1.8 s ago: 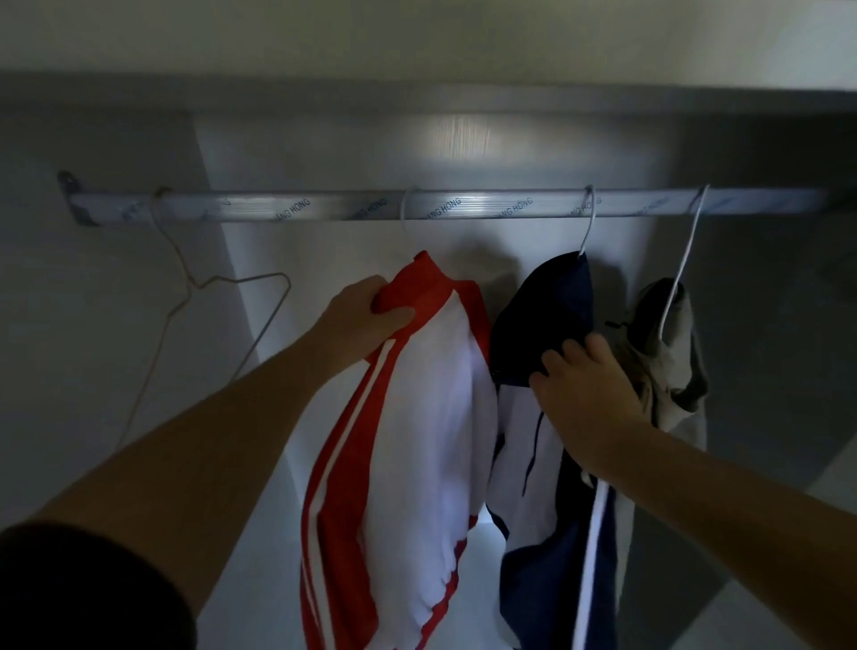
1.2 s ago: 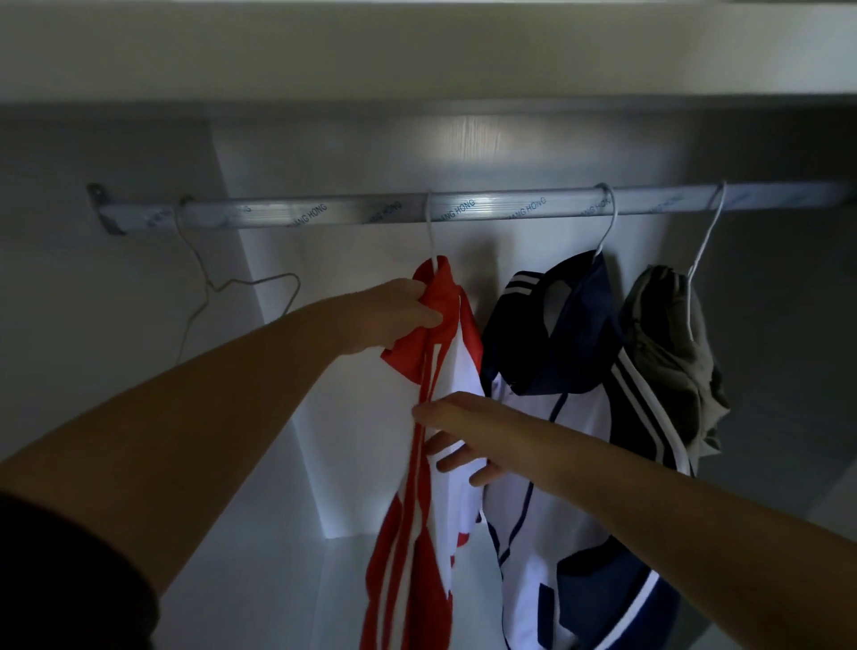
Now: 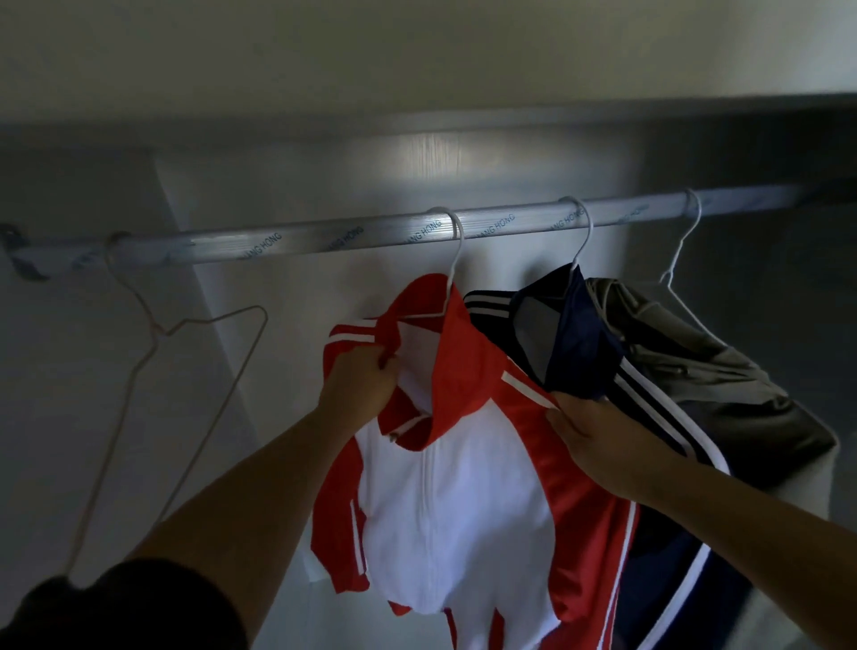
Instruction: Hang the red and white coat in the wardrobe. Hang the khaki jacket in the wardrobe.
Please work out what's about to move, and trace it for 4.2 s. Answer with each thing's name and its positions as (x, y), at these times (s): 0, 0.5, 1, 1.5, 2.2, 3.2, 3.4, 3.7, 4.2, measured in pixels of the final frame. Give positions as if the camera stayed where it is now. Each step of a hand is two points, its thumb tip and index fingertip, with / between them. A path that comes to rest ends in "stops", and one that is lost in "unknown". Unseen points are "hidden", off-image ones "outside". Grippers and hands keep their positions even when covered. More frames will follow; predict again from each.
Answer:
red and white jacket on hanger: (462, 489) (469, 489) (472, 474) (471, 471) (481, 509) (481, 509) hidden hidden hidden
left hand: (384, 356)/(384, 379) (406, 355)/(410, 380) (364, 314)/(376, 336) (415, 381)/(408, 389) (454, 506)/(462, 504) unknown
right hand: (543, 408)/(534, 407) (536, 410)/(524, 401) (567, 428)/(559, 434) (573, 490)/(590, 507) outside/(614, 582) unknown

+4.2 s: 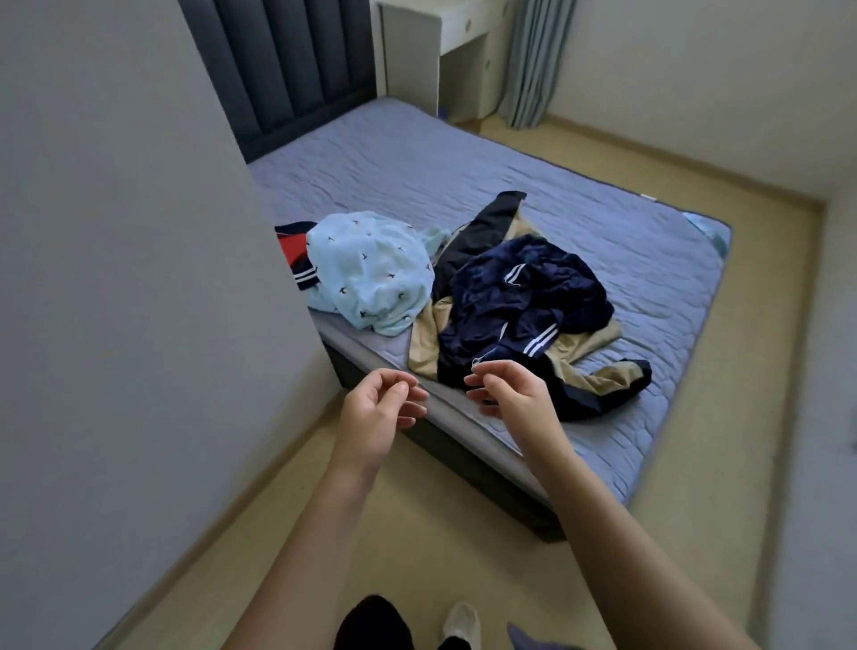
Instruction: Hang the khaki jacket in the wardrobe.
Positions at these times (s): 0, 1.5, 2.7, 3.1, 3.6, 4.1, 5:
navy track pants with white stripes: (529, 302) (521, 321) (592, 338) (624, 288) (644, 295) stops
navy fleece pajama top: (485, 302) (476, 299) (502, 319) (536, 289) (548, 285) (478, 224) (356, 241)
left hand: (399, 385)/(416, 388) (475, 335)/(472, 327) (493, 332)/(492, 333) (557, 256)/(563, 254) (575, 206)/(587, 199) (477, 127)/(482, 121) (426, 297)/(427, 300)
right hand: (487, 378)/(471, 376) (523, 353)/(517, 354) (609, 329)/(608, 328) (671, 240)/(671, 227) (578, 274)/(598, 245) (505, 165)/(499, 167) (465, 310)/(465, 313)

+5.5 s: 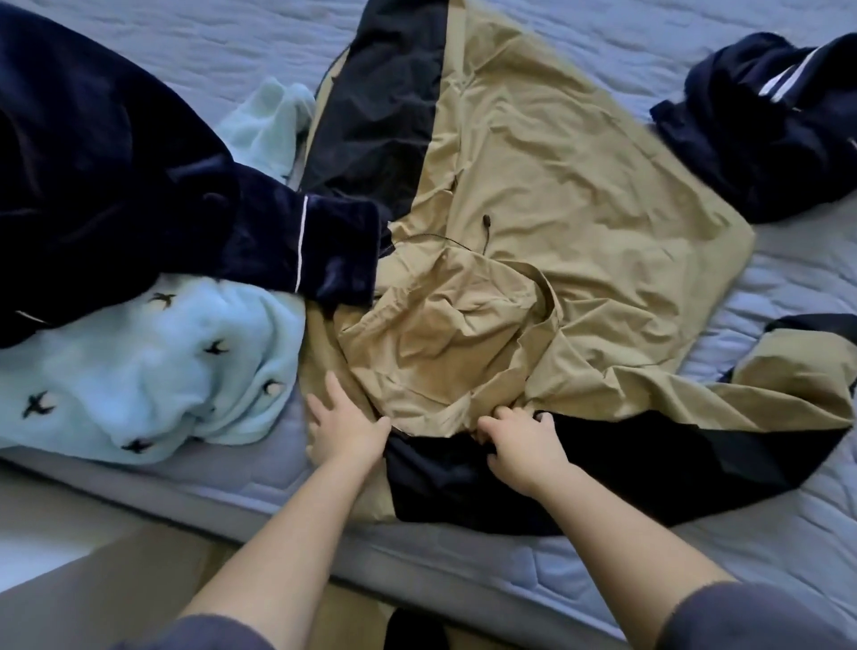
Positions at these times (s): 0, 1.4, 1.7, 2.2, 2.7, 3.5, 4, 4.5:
khaki and black hooded jacket: (536, 281) hidden hidden hidden hidden (734, 284) (620, 280) (620, 280)

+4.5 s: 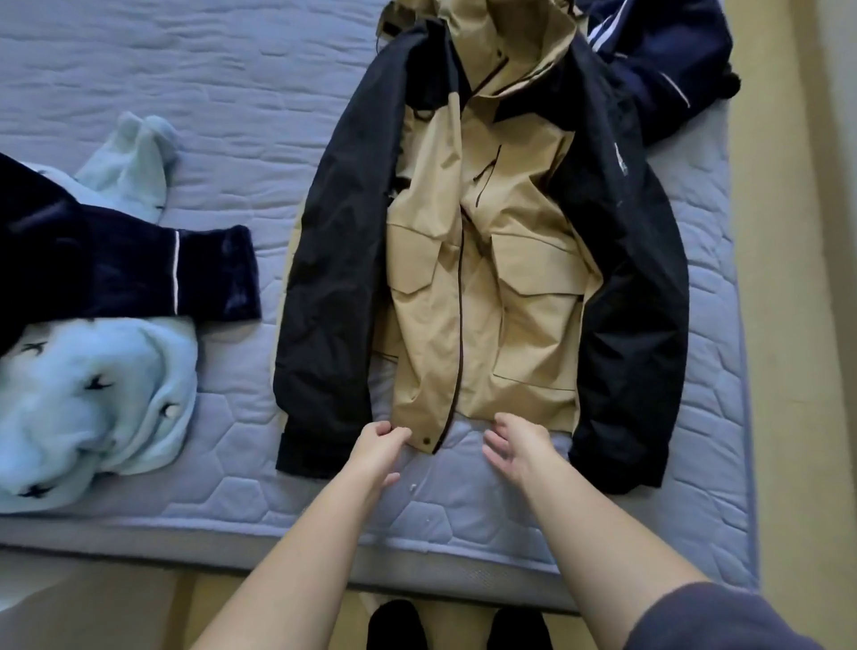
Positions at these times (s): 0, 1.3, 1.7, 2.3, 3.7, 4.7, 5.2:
khaki and black hooded jacket: (482, 248) (485, 275) (491, 277) (491, 281) stops
left hand: (407, 430)/(391, 424) (419, 460)/(412, 471) (433, 462)/(426, 473) (468, 469)/(464, 460) (488, 451)/(501, 506) (503, 528)/(512, 552) (503, 525)/(498, 546)
right hand: (490, 417)/(493, 415) (490, 469)/(506, 457) (545, 471)/(543, 488) (523, 471)/(522, 478) (513, 476)/(511, 475) (505, 476)/(507, 479) (507, 473)/(508, 475)

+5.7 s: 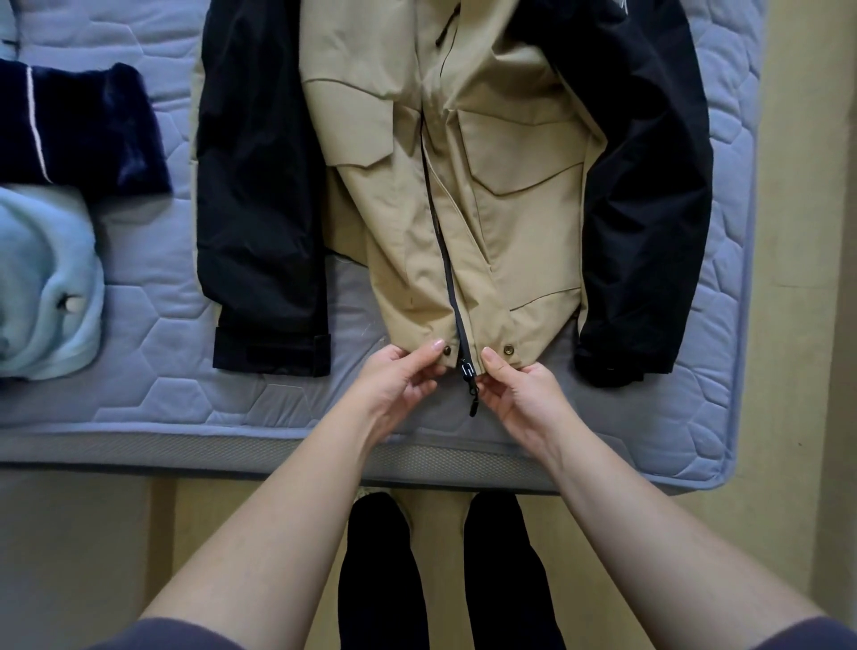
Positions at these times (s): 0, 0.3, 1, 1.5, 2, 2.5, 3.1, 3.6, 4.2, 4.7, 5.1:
khaki and black hooded jacket: (445, 127) (445, 121) (444, 108) (447, 110) (450, 109) (448, 109) (452, 109) (450, 112) (445, 109) (429, 88) (426, 113)
left hand: (444, 345)/(440, 345) (438, 339)/(435, 338) (450, 326)/(446, 319) (455, 327)/(451, 325) (462, 322)/(455, 321) (462, 316)/(455, 323) (471, 316)/(464, 321) (465, 335)/(461, 331) (447, 343)/(442, 371) (428, 362)/(418, 387) (380, 412)/(366, 433)
right hand: (478, 351)/(473, 351) (497, 336)/(492, 334) (498, 328)/(486, 321) (503, 327)/(493, 317) (502, 330)/(500, 322) (498, 328)/(498, 325) (501, 326)/(500, 323) (501, 326)/(507, 326) (487, 341)/(470, 359) (452, 317)/(442, 330) (432, 215)/(421, 224)

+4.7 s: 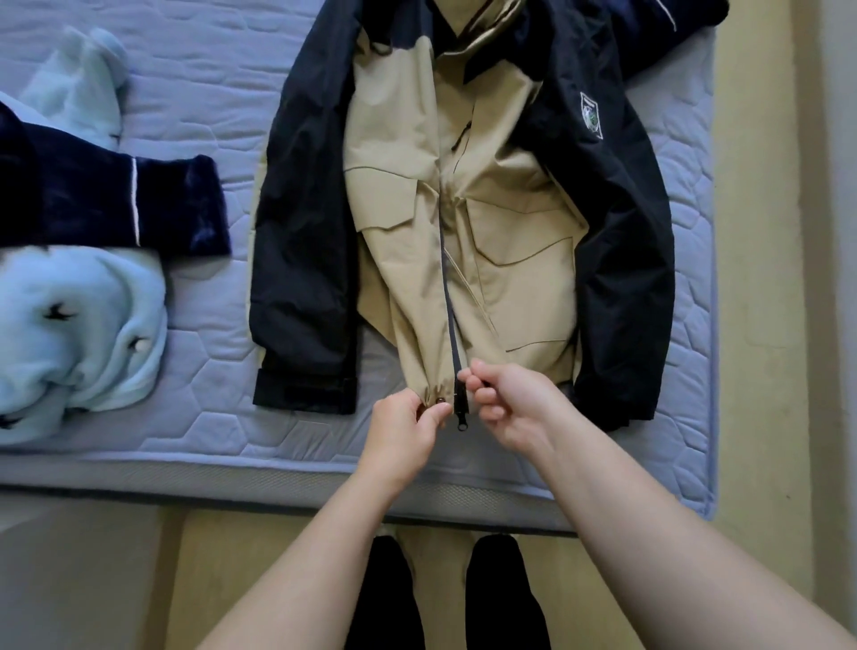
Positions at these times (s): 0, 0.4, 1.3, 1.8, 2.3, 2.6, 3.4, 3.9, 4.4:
khaki and black hooded jacket: (455, 194) (452, 211) (456, 180) (442, 202) (448, 201) (442, 208) (445, 218) (454, 220) (444, 217)
left hand: (446, 402)/(439, 422) (402, 446)/(390, 464) (416, 360)/(403, 369) (386, 423)/(375, 430) (429, 290)/(425, 293) (420, 303)/(416, 312) (419, 336)/(415, 345) (444, 305)/(441, 313) (437, 307)/(432, 316)
right hand: (468, 364)/(461, 375) (454, 284)/(447, 292) (462, 241)/(452, 239) (443, 226)/(431, 236) (453, 240)/(441, 267) (453, 252)/(453, 250) (500, 278)/(491, 280) (511, 293)/(504, 302) (456, 267)/(452, 272)

